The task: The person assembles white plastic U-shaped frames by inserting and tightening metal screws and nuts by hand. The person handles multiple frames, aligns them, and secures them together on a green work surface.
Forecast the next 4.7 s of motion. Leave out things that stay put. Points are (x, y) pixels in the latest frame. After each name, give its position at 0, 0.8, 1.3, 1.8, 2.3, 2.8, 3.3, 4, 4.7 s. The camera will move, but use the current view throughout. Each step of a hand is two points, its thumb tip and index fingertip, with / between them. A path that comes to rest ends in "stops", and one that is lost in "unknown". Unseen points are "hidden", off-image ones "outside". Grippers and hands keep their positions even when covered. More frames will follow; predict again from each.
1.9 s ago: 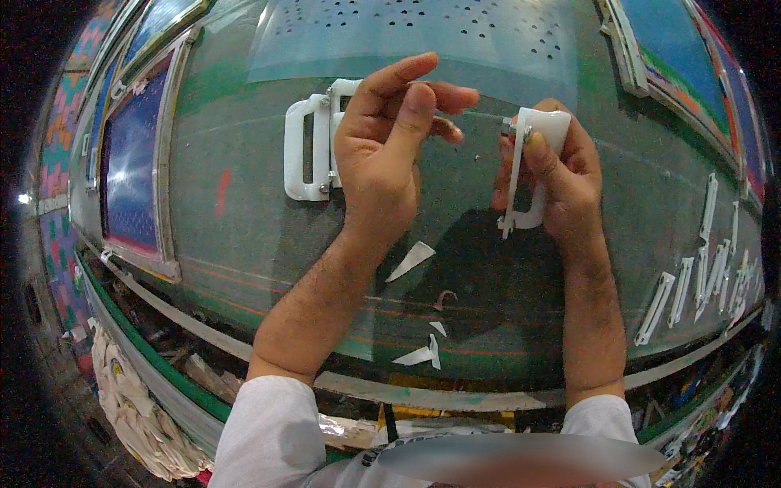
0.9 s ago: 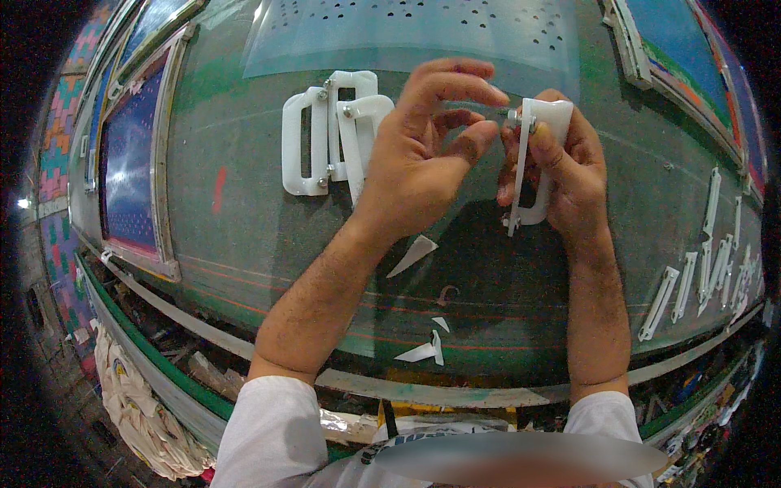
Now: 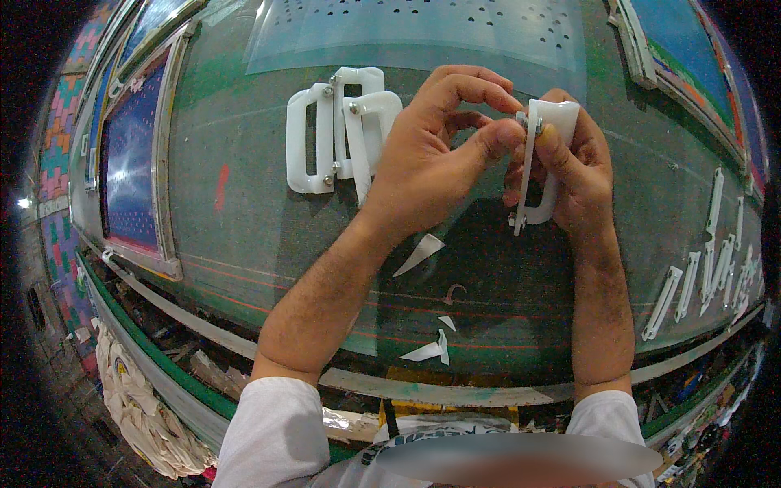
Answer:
white plastic U-shaped frame: (543, 162) (535, 157) (527, 134) (524, 122) (494, 99) stops
white plastic U-shaped frame: (687, 287) (687, 287) (687, 287) (687, 287) (694, 287) (626, 212) (457, 119) (468, 126) (473, 124)
small metal screw with nut: hidden hidden hidden hidden hidden (606, 157) hidden hidden (453, 70)
left hand: (514, 136)/(504, 92) (506, 120)/(499, 98) (508, 147)/(523, 123) (519, 212)/(536, 204) (502, 178)/(527, 170) (516, 135)/(524, 92) (441, 63)/(432, 41) (441, 74)/(442, 40) (455, 83)/(435, 47)
right hand: (543, 124)/(529, 116) (524, 121)/(515, 119) (613, 128)/(557, 52) (621, 84)/(615, 60) (693, 280)/(701, 272) (623, 179)/(633, 154) (487, 56)/(468, 61) (470, 102)/(441, 75) (492, 101)/(442, 67)

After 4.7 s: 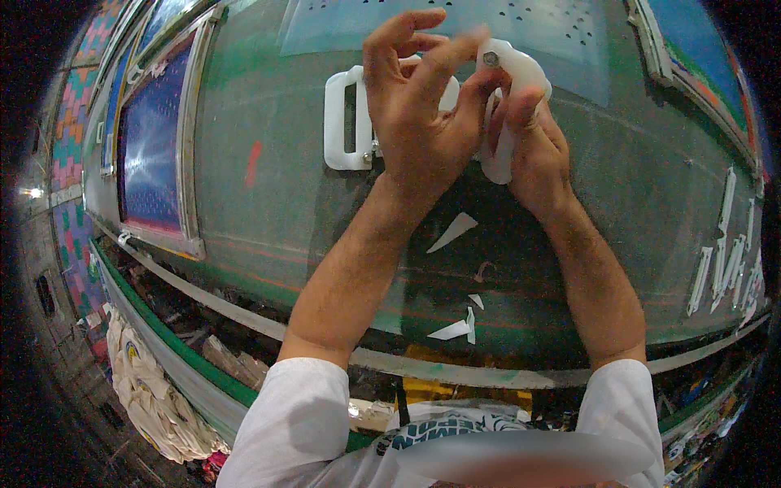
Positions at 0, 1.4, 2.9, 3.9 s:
small metal screw with nut: (491, 59) hidden (492, 55) (440, 33)
left hand: (491, 71)/(476, 37) (465, 58)/(462, 39) (490, 68)/(475, 57) (428, 32)/(437, 13)
right hand: (529, 89)/(479, 56) (533, 85)/(474, 65) (537, 101)/(491, 45) (518, 63)/(488, 54)

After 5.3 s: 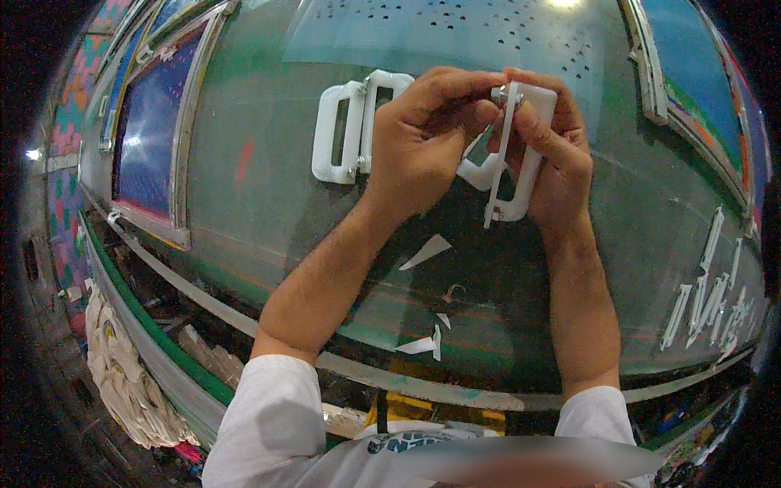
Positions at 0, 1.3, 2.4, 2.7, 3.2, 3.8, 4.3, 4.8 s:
white plastic U-shaped frame: (519, 152) (518, 156) (522, 160) (526, 159) (525, 157) (560, 91) (551, 80) (551, 78)
small metal screw with nut: (502, 94) (508, 99) (501, 95) (511, 101) (514, 99) (586, 37) (576, 33) (574, 29)
left hand: (486, 110)/(495, 89) (479, 99)/(481, 72) (496, 120)/(505, 80) (496, 109)/(507, 95) (499, 110)/(499, 95) (508, 138)/(512, 99) (471, 122)/(500, 90) (471, 118)/(489, 98)
right hand: (522, 106)/(507, 77) (521, 102)/(502, 77) (534, 108)/(513, 82) (539, 106)/(513, 79) (535, 110)/(512, 77) (565, 91)/(554, 50) (544, 81)/(505, 65) (540, 77)/(504, 69)

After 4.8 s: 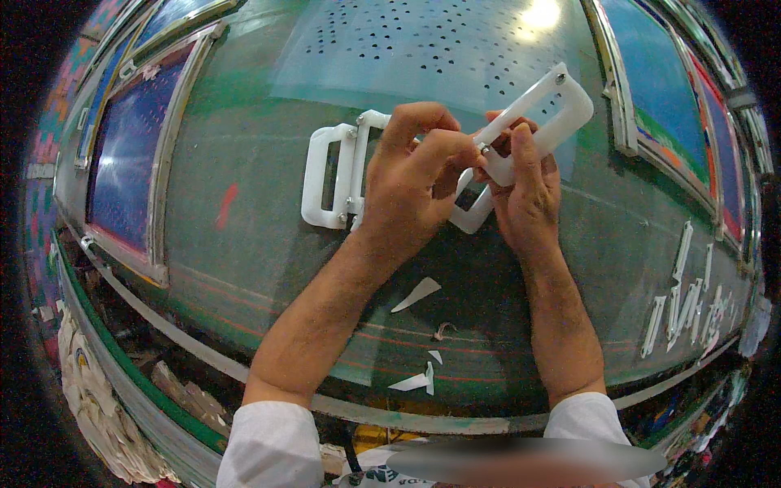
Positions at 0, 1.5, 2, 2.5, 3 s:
white plastic U-shaped frame: (536, 126) (522, 125) (514, 126) (516, 125) (544, 129)
small metal screw with nut: (560, 78) (535, 74) (525, 74) (530, 76) (569, 84)
left hand: (460, 165)/(480, 148) (463, 163)/(490, 142) (465, 163)/(484, 144) (465, 161)/(470, 152) (467, 146)/(471, 133)
right hand: (526, 126)/(491, 116) (518, 123)/(479, 125) (511, 125)/(473, 126) (507, 128)/(473, 127) (538, 129)/(501, 119)

